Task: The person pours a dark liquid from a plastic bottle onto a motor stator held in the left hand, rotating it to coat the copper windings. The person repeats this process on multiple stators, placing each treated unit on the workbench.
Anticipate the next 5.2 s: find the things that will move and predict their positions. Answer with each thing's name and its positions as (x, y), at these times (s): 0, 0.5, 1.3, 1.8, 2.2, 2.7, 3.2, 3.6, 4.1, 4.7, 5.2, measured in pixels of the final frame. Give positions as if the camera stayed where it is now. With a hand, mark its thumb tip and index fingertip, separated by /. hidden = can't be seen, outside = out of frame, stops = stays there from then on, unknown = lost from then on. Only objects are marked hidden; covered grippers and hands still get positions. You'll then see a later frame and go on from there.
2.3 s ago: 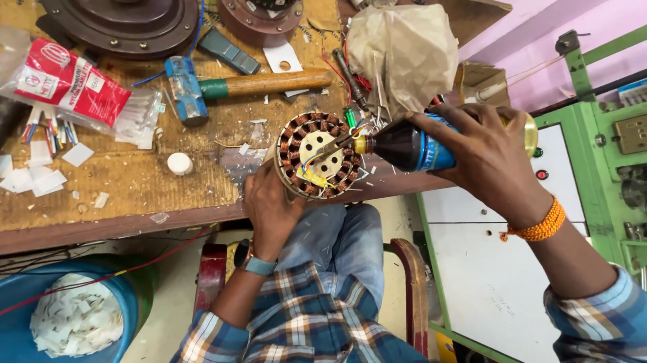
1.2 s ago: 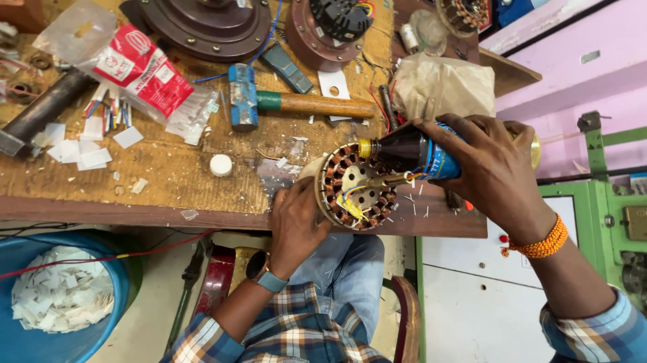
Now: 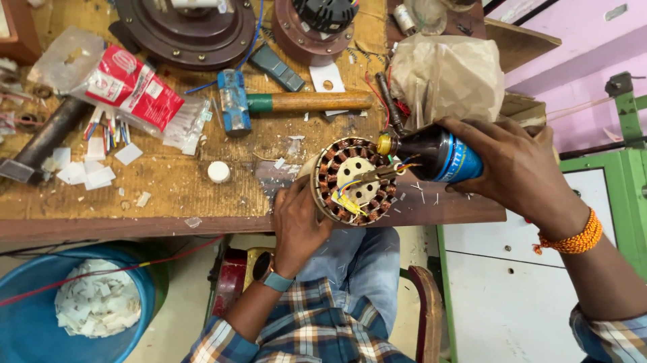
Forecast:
plastic varnish bottle with blue label: (458, 157) (469, 192) (466, 236) (480, 229) (478, 225) (477, 235) (466, 244) (465, 241) (483, 198) (452, 169) (455, 173)
copper-wound motor stator: (355, 182) (349, 180) (345, 182) (352, 182) (352, 182) (355, 181) (356, 180) (357, 179) (346, 173) stops
beige plastic spool stand: (307, 173) hidden hidden hidden hidden hidden hidden hidden hidden (348, 211) (346, 213)
left hand: (323, 213)/(317, 177) (320, 214)/(316, 184) (317, 220)/(307, 187) (321, 216)/(321, 178) (322, 218)/(324, 185) (323, 212)/(320, 182) (327, 216)/(320, 185) (330, 216)/(317, 180) (320, 203)/(313, 165) (342, 206)/(330, 176) (338, 208)/(327, 178)
right hand: (453, 193)/(443, 118) (452, 228)/(455, 146) (454, 271)/(450, 188) (464, 270)/(470, 186) (466, 264)/(470, 188) (464, 271)/(467, 196) (458, 280)/(454, 204) (457, 280)/(459, 204) (463, 221)/(527, 173) (430, 184)/(488, 156) (433, 187)/(474, 156)

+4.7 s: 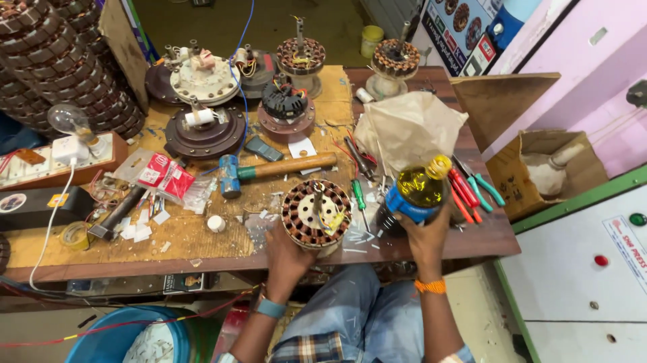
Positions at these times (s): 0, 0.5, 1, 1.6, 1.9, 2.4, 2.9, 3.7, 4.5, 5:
plastic varnish bottle with blue label: (412, 198) (411, 199) (429, 199) (432, 203) (402, 210) (385, 223) (374, 214) (400, 196) (408, 211) (399, 223)
copper-wound motor stator: (316, 212) (317, 215) (305, 220) (310, 217) (307, 216) (312, 217) (318, 216) stops
beige plastic spool stand: (326, 249) (325, 252) (316, 260) (312, 259) hidden hidden hidden hidden hidden hidden
left hand: (320, 245)/(304, 219) (317, 247)/(303, 222) (306, 250)/(293, 228) (301, 252)/(294, 217) (316, 242)/(288, 217) (309, 250)/(294, 225) (309, 253)/(293, 223) (308, 253)/(291, 222) (317, 251)/(289, 217) (304, 250)/(300, 230)
right hand: (392, 214)/(446, 181) (389, 214)/(429, 182) (395, 215)/(464, 198) (406, 232)/(458, 180) (394, 234)/(390, 182) (394, 261)/(356, 208) (392, 251)/(341, 203) (410, 226)/(370, 179) (411, 243)/(381, 189) (402, 255)/(368, 205)

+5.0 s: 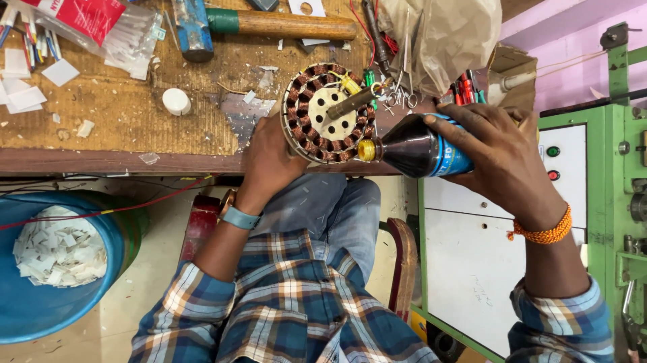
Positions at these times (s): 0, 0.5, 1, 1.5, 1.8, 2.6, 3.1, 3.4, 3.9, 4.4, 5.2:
plastic varnish bottle with blue label: (449, 144) (450, 124) (446, 94) (445, 108) (447, 129) (434, 67) (441, 119) (458, 129) (462, 121) stops
copper-wound motor stator: (330, 113) (330, 112) (322, 113) (321, 112) (317, 114) (317, 113) (310, 113) (319, 108) (333, 111) (448, 130) (450, 161)
left hand: (307, 151)/(303, 125) (305, 150)/(299, 111) (300, 150)/(289, 111) (298, 150)/(288, 110) (295, 150)/(285, 110) (288, 154)/(278, 106) (284, 152)/(266, 107) (252, 148)/(247, 128) (349, 110)/(326, 71) (469, 124)/(457, 104) (322, 221)/(317, 203)
right hand: (437, 178)/(427, 119) (438, 146)/(443, 91) (429, 122)/(433, 54) (432, 136)/(432, 72) (432, 156)/(431, 92) (425, 107)/(413, 29) (426, 153)/(428, 74) (433, 153)/(493, 95) (435, 162)/(476, 147) (457, 204)/(425, 158) (500, 201)/(473, 136)

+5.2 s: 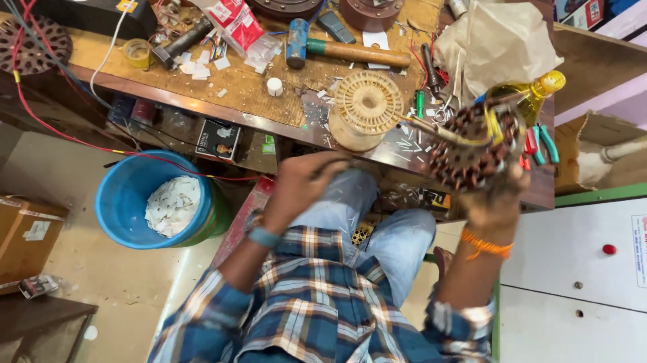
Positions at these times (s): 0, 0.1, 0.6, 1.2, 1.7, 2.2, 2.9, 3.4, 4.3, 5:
copper-wound motor stator: (477, 147) (471, 120) (439, 77) (418, 71) (380, 79) (360, 92) (365, 94) (365, 94) (354, 113) (353, 115)
left hand: (345, 168)/(345, 156) (289, 169)/(286, 162) (266, 184)/(265, 180) (268, 181)/(269, 178) (266, 176)/(266, 172) (284, 163)/(285, 160) (328, 139)/(325, 135) (387, 226)/(391, 223) (333, 138)/(327, 105) (340, 133)/(344, 115)
right hand: (516, 168)/(499, 123) (499, 137)/(494, 95) (436, 76)/(470, 23) (392, 91)/outside (358, 113)/(379, 30) (336, 122)/(359, 53) (489, 244)/(494, 238) (460, 248)/(454, 247) (469, 248)/(467, 245) (479, 151)/(539, 141)

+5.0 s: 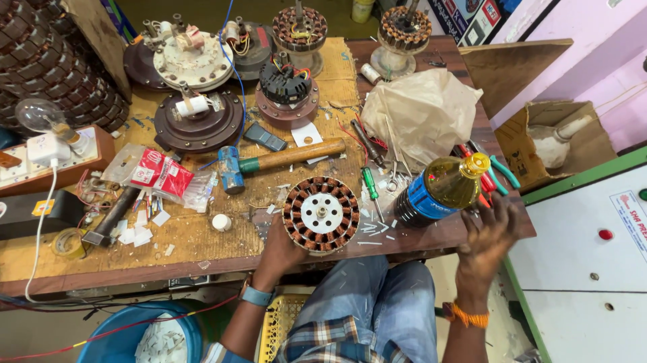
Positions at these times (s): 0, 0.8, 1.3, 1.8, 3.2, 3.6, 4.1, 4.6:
plastic varnish bottle with blue label: (436, 193) (459, 190) (428, 211) (417, 220) (427, 171) (415, 151) (383, 143) (362, 148)
copper-wound motor stator: (320, 213) (339, 210) (345, 212) (348, 211) (350, 214) (352, 215) stops
left hand: (314, 240)/(311, 219) (327, 246)/(310, 211) (321, 250)/(311, 213) (325, 252)/(314, 213) (326, 252)/(315, 212) stops
right hand: (457, 240)/(509, 207) (434, 210)/(478, 176) (418, 237)/(423, 178) (423, 248)/(392, 195) (438, 202)/(403, 153) (429, 170)/(388, 136) (396, 148)/(357, 129) (385, 161)/(332, 138)

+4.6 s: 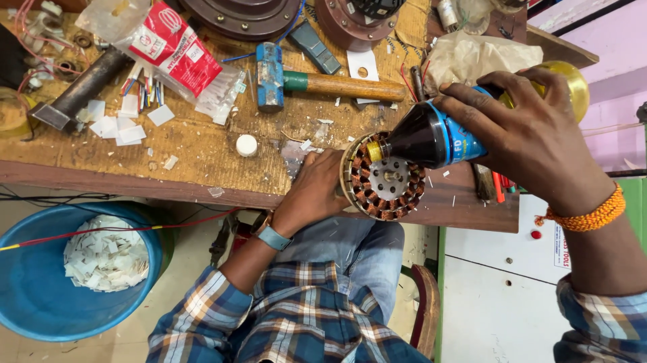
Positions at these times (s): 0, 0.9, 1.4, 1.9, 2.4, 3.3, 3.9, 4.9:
plastic varnish bottle with blue label: (470, 123) (488, 183) (490, 191) (492, 198) (507, 180) (488, 138) (475, 138) (498, 211)
right hand: (479, 143)/(441, 98) (494, 211)/(455, 156) (498, 205)/(470, 157) (502, 225)/(477, 160) (511, 201)/(497, 146) (482, 168)/(475, 102) (473, 179)/(451, 104) (495, 251)/(478, 170)

